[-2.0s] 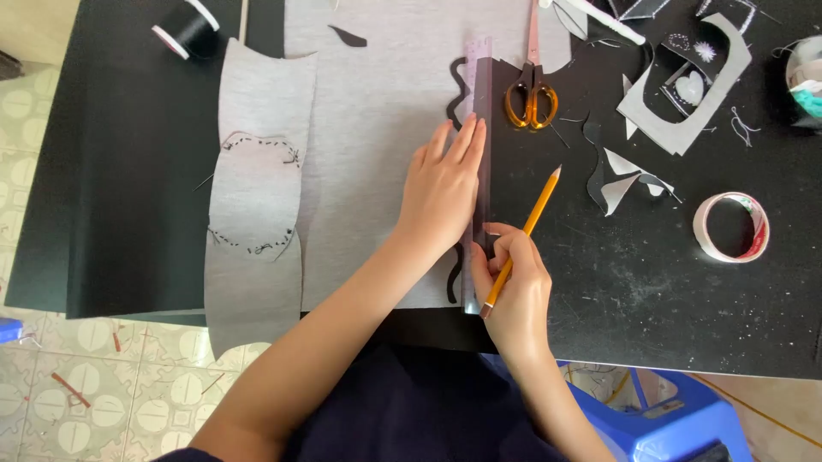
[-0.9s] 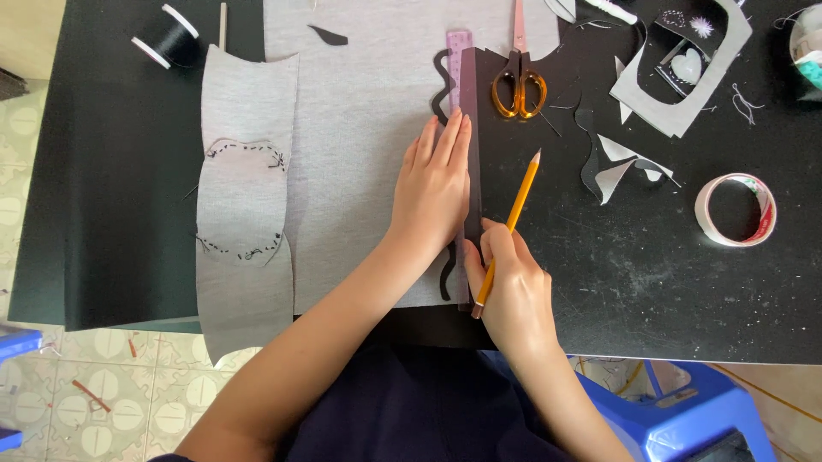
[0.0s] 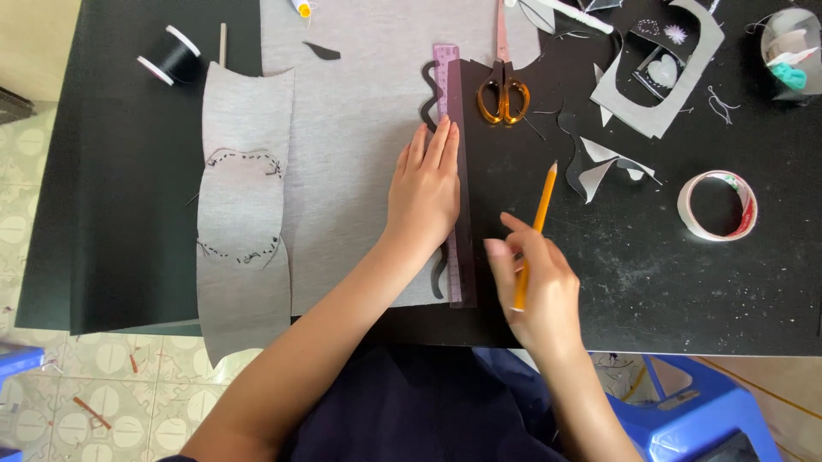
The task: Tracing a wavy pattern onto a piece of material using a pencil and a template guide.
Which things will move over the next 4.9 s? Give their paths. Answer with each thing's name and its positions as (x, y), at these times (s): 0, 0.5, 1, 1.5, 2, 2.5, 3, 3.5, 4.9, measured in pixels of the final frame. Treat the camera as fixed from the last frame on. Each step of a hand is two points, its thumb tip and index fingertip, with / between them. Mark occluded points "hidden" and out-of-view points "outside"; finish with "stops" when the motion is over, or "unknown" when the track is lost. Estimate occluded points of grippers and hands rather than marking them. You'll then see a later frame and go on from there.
yellow pencil: (536, 235) (608, 108) (447, 54) stops
left hand: (447, 175)/(453, 131) (471, 163)/(464, 143) (473, 159)/(465, 120) (464, 160)/(467, 119) (463, 148)/(461, 129) (485, 134)/(474, 104) (525, 142)/(495, 103) (558, 198)/(512, 127) (392, 123)/(393, 93)
right hand: (489, 238)/(507, 252) (591, 84)/(587, 77) (431, 55)/(433, 65) (430, 56)/(431, 61) (428, 62)/(424, 59) (423, 60)/(424, 59) (424, 61)/(425, 61) (420, 53)/(424, 56) (424, 51)/(439, 63)

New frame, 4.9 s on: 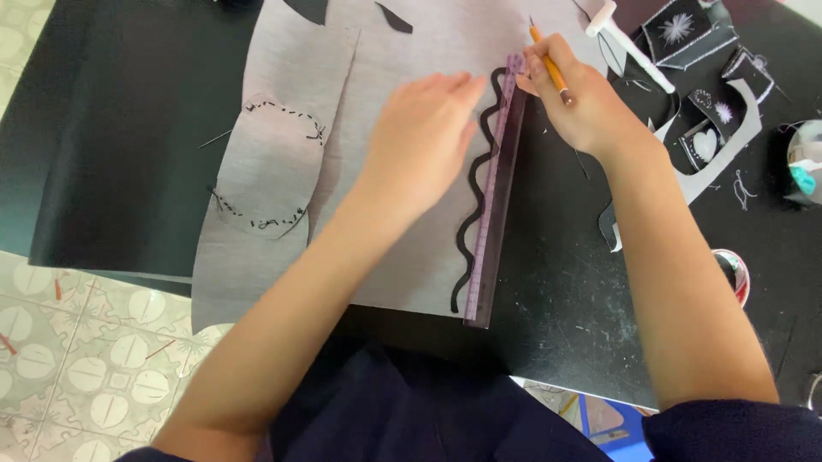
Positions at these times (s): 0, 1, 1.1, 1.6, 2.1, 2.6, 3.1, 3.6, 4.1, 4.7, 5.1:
left hand: (465, 122)/(477, 91) (565, 332)/(583, 302) (562, 289)/(577, 260) (563, 191)/(534, 131) (552, 187)/(523, 124) (551, 179)/(523, 124) (526, 169)/(523, 123) (531, 167)/(526, 122) (566, 154)/(524, 118) (498, 150)/(514, 144) (509, 155)/(514, 77)
right hand: (529, 59)/(531, 75) (527, 63)/(527, 73) (528, 63)/(527, 75) (527, 62)/(528, 75) (528, 59)/(528, 77) (521, 57)/(521, 72) (520, 56)/(518, 72) (516, 62)/(515, 76) (517, 63)/(515, 75) (533, 54)/(532, 66) (537, 54)/(536, 69)

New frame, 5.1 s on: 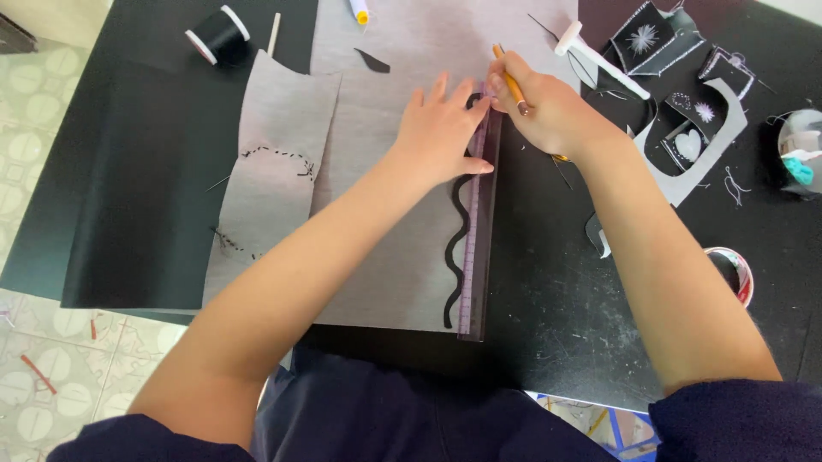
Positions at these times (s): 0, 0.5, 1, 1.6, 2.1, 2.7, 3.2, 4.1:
yellow pencil: (511, 81) (511, 78) (507, 76) (494, 55) (543, 23) (506, 24) (479, 30) (462, 24)
left hand: (489, 171)/(487, 99) (488, 191)/(466, 120) (521, 202)/(512, 158) (518, 193)/(512, 149) (504, 193)/(508, 147) (506, 191)/(509, 146) (506, 194)/(510, 146) (499, 193)/(510, 146)
right hand: (493, 80)/(498, 92) (493, 76)/(498, 91) (489, 73)/(488, 87) (472, 57)/(468, 72) (500, 34)/(501, 34) (479, 51)/(482, 55) (466, 57)/(472, 58) (453, 53)/(465, 57)

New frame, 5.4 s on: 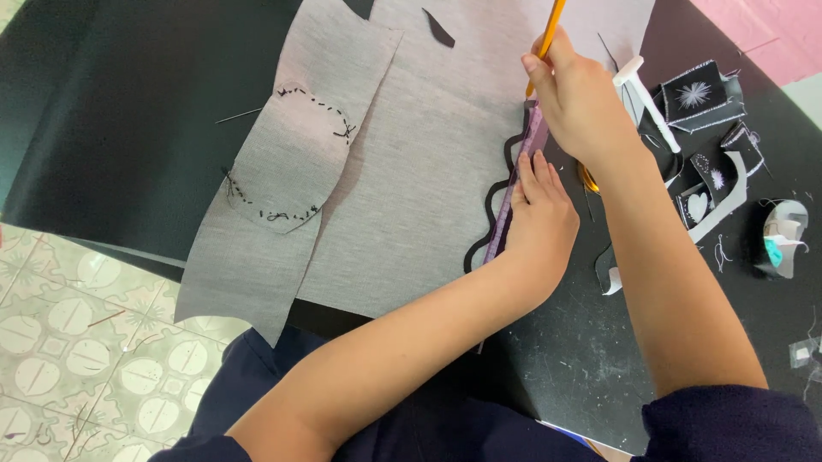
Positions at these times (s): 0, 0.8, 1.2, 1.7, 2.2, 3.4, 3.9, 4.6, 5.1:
yellow pencil: (551, 31) (563, 44) (602, 47) (599, 89) (640, 87) (639, 82) (633, 56) (610, 45) (605, 44)
left hand: (525, 208)/(549, 165) (526, 206)/(549, 163) (524, 211)/(550, 165) (548, 205)/(551, 164) (544, 180)/(546, 167) (536, 172)/(544, 133) (547, 161)/(548, 128) stops
right hand: (532, 59)/(537, 66) (536, 72)/(539, 75) (566, 60)/(567, 60) (571, 87)/(557, 77) (615, 77)/(602, 63) (610, 69)/(594, 66) (596, 68)/(583, 74) (573, 61)/(566, 74) (570, 63)/(563, 75)

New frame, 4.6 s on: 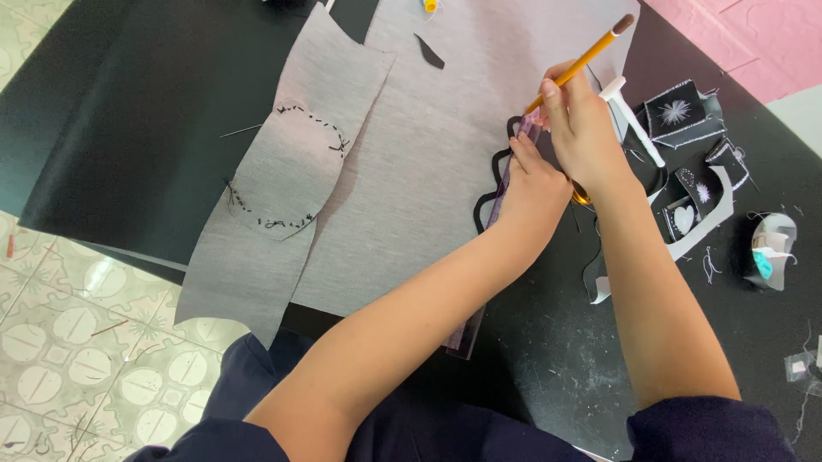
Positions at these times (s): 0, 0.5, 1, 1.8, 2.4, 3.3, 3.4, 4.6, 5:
yellow pencil: (579, 65) (574, 65) (573, 70) (571, 76) (563, 88) (559, 108) (560, 111) (545, 118) (547, 121)
left hand: (531, 173)/(534, 142) (530, 172)/(534, 141) (533, 172)/(536, 141) (530, 164)/(535, 137) (537, 160)/(539, 133) (541, 156)/(556, 131) (528, 174)/(538, 173) (529, 172)/(543, 180) (531, 174)/(543, 173)
right hand: (546, 80)/(542, 92) (543, 82)/(539, 93) (541, 87)/(536, 97) (536, 94)/(531, 103) (534, 108)/(526, 116) (532, 124)/(524, 136) (533, 127)/(524, 136) (512, 139)/(507, 137) (511, 141)/(506, 142)

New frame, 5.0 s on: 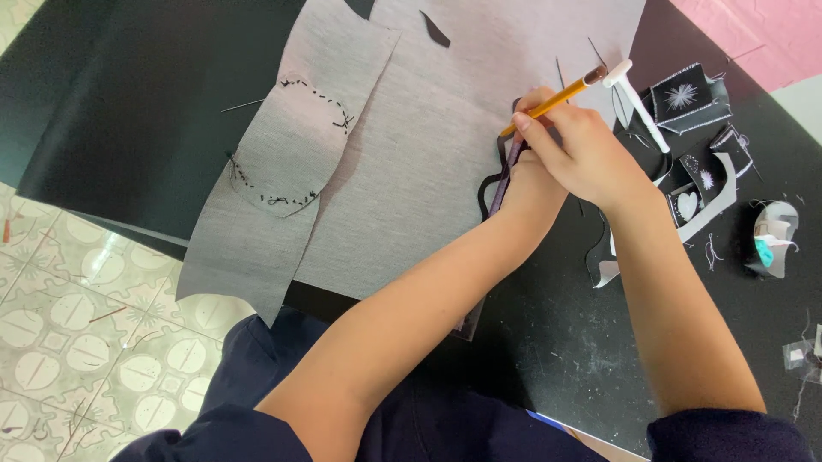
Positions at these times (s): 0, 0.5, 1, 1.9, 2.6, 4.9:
yellow pencil: (554, 100) (611, 103) (709, 195) (578, 266) (509, 198) (485, 161)
clear purple ruler: (501, 212) (502, 212) (493, 212) (485, 212) (488, 191) (513, 173)
left hand: (534, 161)/(546, 160) (527, 173)/(533, 160) (543, 156)/(547, 154) (516, 140)/(530, 93) (510, 137)/(516, 96) (503, 71)/(508, 48)
right hand: (517, 121)/(512, 123) (575, 96)/(557, 90) (729, 177)/(690, 155) (567, 237)/(568, 222) (500, 183)/(518, 152) (495, 152)/(505, 165)

